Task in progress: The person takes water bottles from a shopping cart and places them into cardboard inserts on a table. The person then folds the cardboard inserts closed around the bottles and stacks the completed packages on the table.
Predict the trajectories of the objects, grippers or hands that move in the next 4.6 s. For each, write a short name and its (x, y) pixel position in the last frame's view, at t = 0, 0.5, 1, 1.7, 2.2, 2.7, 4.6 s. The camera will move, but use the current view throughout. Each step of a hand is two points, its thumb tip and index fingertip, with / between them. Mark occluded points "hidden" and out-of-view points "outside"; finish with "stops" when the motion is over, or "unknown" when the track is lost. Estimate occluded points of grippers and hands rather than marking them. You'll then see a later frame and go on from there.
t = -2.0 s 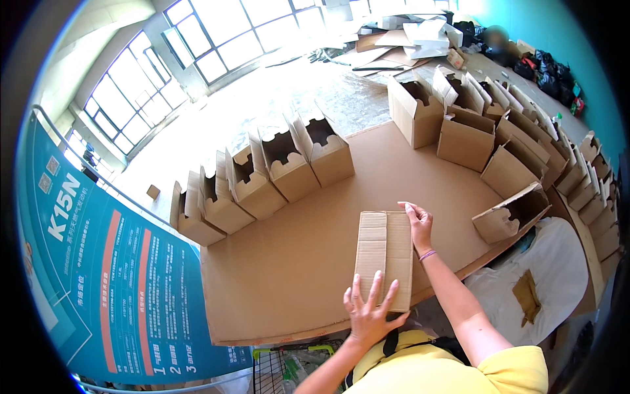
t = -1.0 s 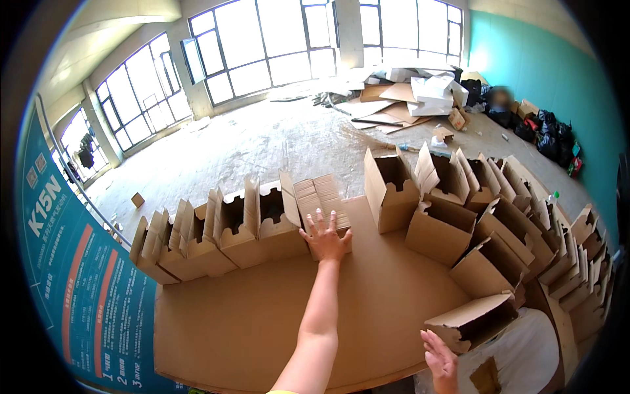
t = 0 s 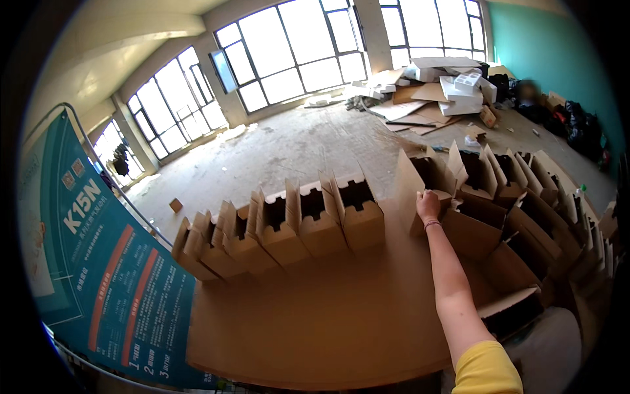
brown cardboard box: (421, 187) (400, 292) (300, 365) (311, 373) (316, 369) (317, 370) (321, 358)
green-capped water bottle: hidden hidden hidden outside outside outside (326, 355)
left hand: outside (279, 384)/(278, 381) outside outside outside outside/(187, 389) unknown
right hand: (415, 193)/(421, 198) (406, 325)/(411, 324) (347, 391)/(339, 387) outside/(333, 381) (360, 393)/(351, 377) outside/(361, 384) (361, 379)/(366, 375)

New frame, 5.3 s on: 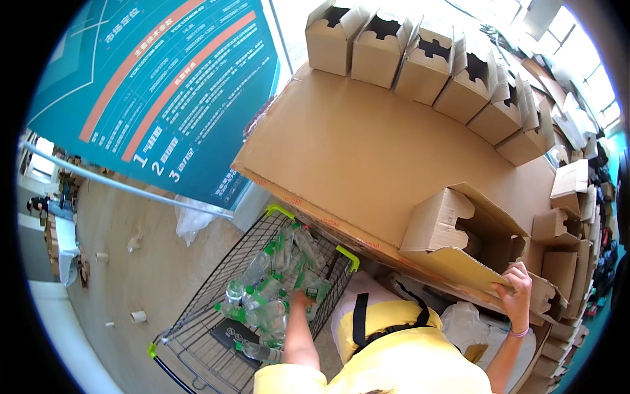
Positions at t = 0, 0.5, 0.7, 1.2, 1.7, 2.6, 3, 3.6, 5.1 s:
brown cardboard box: (463, 241) (472, 238) (477, 241) (498, 247) (510, 250) (506, 248) (478, 247) (477, 245) (345, 121)
green-capped water bottle: (308, 292) (294, 278) (277, 268) (501, 228) (434, 258) (485, 268) hidden hidden hidden
left hand: (316, 304)/(301, 296) (307, 286)/(289, 280) (285, 267)/(268, 260) (502, 272)/(509, 201) (425, 273)/(434, 255) (482, 258)/(481, 239) (437, 230)/(431, 204) (437, 259)/(461, 229) (349, 180)/(339, 136)
right hand: (492, 288)/(501, 281) (486, 286)/(494, 282) (483, 288)/(491, 285) (487, 291)/(494, 289) (478, 295)/(487, 295) (487, 287)/(508, 267) (485, 268)/(501, 252) (494, 264)/(499, 252) (368, 141)/(367, 140)

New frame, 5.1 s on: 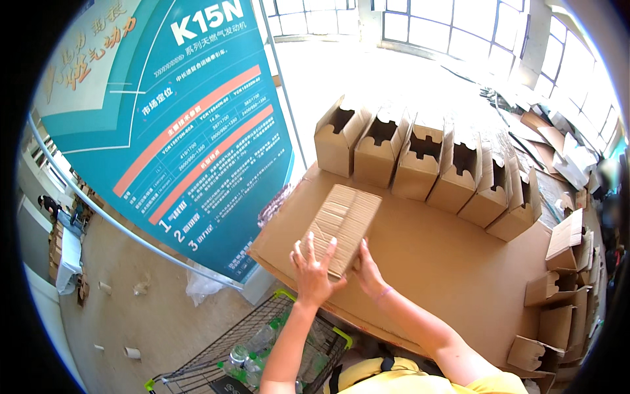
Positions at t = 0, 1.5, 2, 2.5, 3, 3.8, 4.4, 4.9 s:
brown cardboard box: (341, 227) (308, 176) stops
brown cardboard box: (567, 242) (567, 242) (567, 242) (568, 244) (591, 222) (450, 303) (438, 320) (447, 310)
left hand: (343, 275)/(334, 241) (301, 218)/(296, 192) (385, 302)/(389, 284) (429, 341)/(439, 324) (433, 342)/(443, 325) (388, 355)/(389, 333) (295, 350)/(294, 347) (311, 366)/(299, 356)
right hand: (361, 242)/(363, 237) (536, 359)/(542, 355) (571, 268)/(576, 264) (560, 237)/(562, 245) (600, 222)/(595, 233) (484, 334)/(479, 332) (465, 357)/(462, 328) (473, 356)/(488, 339)

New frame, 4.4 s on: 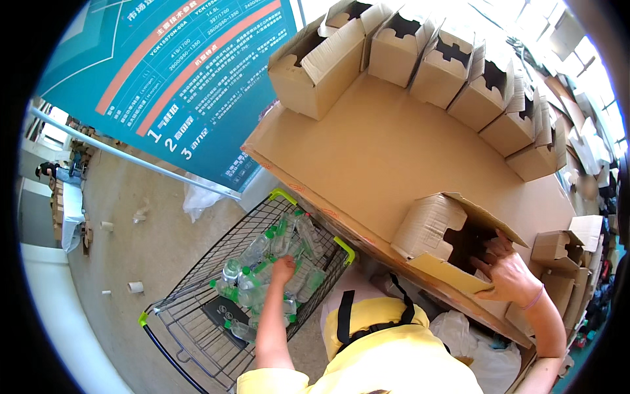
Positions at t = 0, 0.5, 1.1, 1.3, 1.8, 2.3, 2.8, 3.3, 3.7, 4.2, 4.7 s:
brown cardboard box: (456, 244) (465, 237) (463, 244) (462, 246) (463, 243) (467, 248) (476, 236) (469, 231) (459, 225) stops
green-capped water bottle: hidden (301, 272) (301, 277) (303, 275) (276, 258) (507, 243) (426, 210) (458, 228) stops
left hand: (292, 263)/(290, 259) (307, 282)/(295, 270) (304, 291)/(287, 277) (309, 289)/(289, 276) (285, 265)/(278, 252) (483, 268)/(497, 226) (421, 227)/(429, 218) (469, 228)/(473, 211) (271, 254)/(265, 244) (274, 287)/(272, 283) (290, 299)/(277, 289)
right hand: (478, 297)/(479, 261) (486, 298)/(503, 283) (480, 300)/(494, 294) (478, 301)/(493, 292) (477, 301)/(482, 288) (476, 296)/(481, 294) (476, 285)/(479, 286) (483, 284)/(489, 282) (490, 283)/(496, 278) (495, 284)/(502, 278) (492, 289)/(502, 283)

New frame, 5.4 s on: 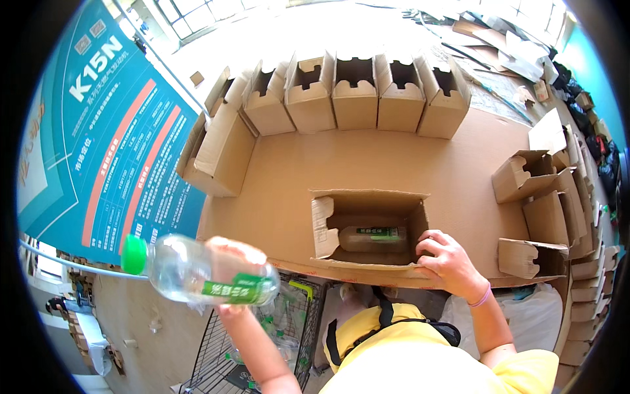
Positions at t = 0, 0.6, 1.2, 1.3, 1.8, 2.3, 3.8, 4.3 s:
brown cardboard box: (370, 231) (378, 232) (381, 227) (380, 228) (376, 228) (368, 230) (271, 169) (251, 148)
green-capped water bottle: (202, 271) (365, 258) (366, 253) (367, 253) (371, 254) (370, 234) hidden hidden
left hand: (232, 320)/(220, 240) (344, 272)/(359, 248) (349, 270)/(351, 254) (350, 270)/(351, 255) (353, 264)/(355, 254) (339, 263)/(329, 232) (294, 210)/(277, 183) (265, 173)/(256, 155)
right hand: (418, 272)/(425, 266) (414, 274)/(417, 272) (412, 270)/(418, 268) (411, 269)/(417, 268) (413, 267)/(419, 263) (411, 257)/(420, 228) (302, 178)/(304, 176) (272, 155)/(279, 158)

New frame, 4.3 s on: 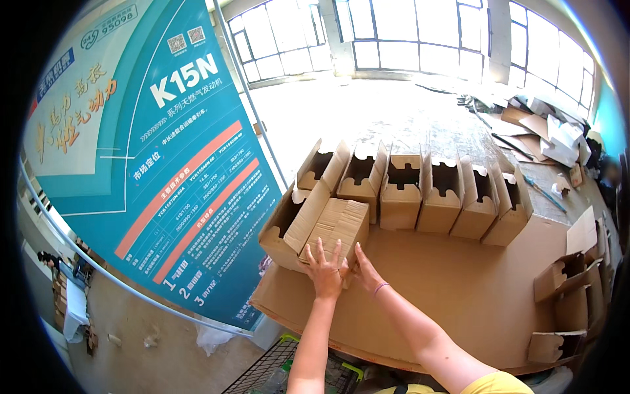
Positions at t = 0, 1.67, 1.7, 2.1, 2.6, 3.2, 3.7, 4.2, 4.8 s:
narrow brown cardboard box: (555, 347) (536, 325) (530, 326) (451, 335) (459, 333) (459, 340) (457, 344) (449, 345) (433, 350)
green-capped water bottle: hidden hidden hidden (300, 368) (305, 369) (311, 365) (299, 359) (467, 344) (428, 352)
left hand: (344, 260)/(340, 242) (295, 349)/(291, 338) (291, 355)/(287, 345) outside (314, 386)/(297, 378) (321, 368)/(309, 374) (319, 378)/(309, 350) (459, 363)/(466, 332) (421, 354)/(426, 341)
right hand: (355, 245)/(353, 246) (540, 336)/(542, 340) (535, 336)/(538, 338) (485, 345)/(480, 343) (495, 347)/(492, 341) (489, 359)/(486, 356) (485, 363)/(488, 364) (472, 366)/(473, 365) (460, 370)/(462, 368)

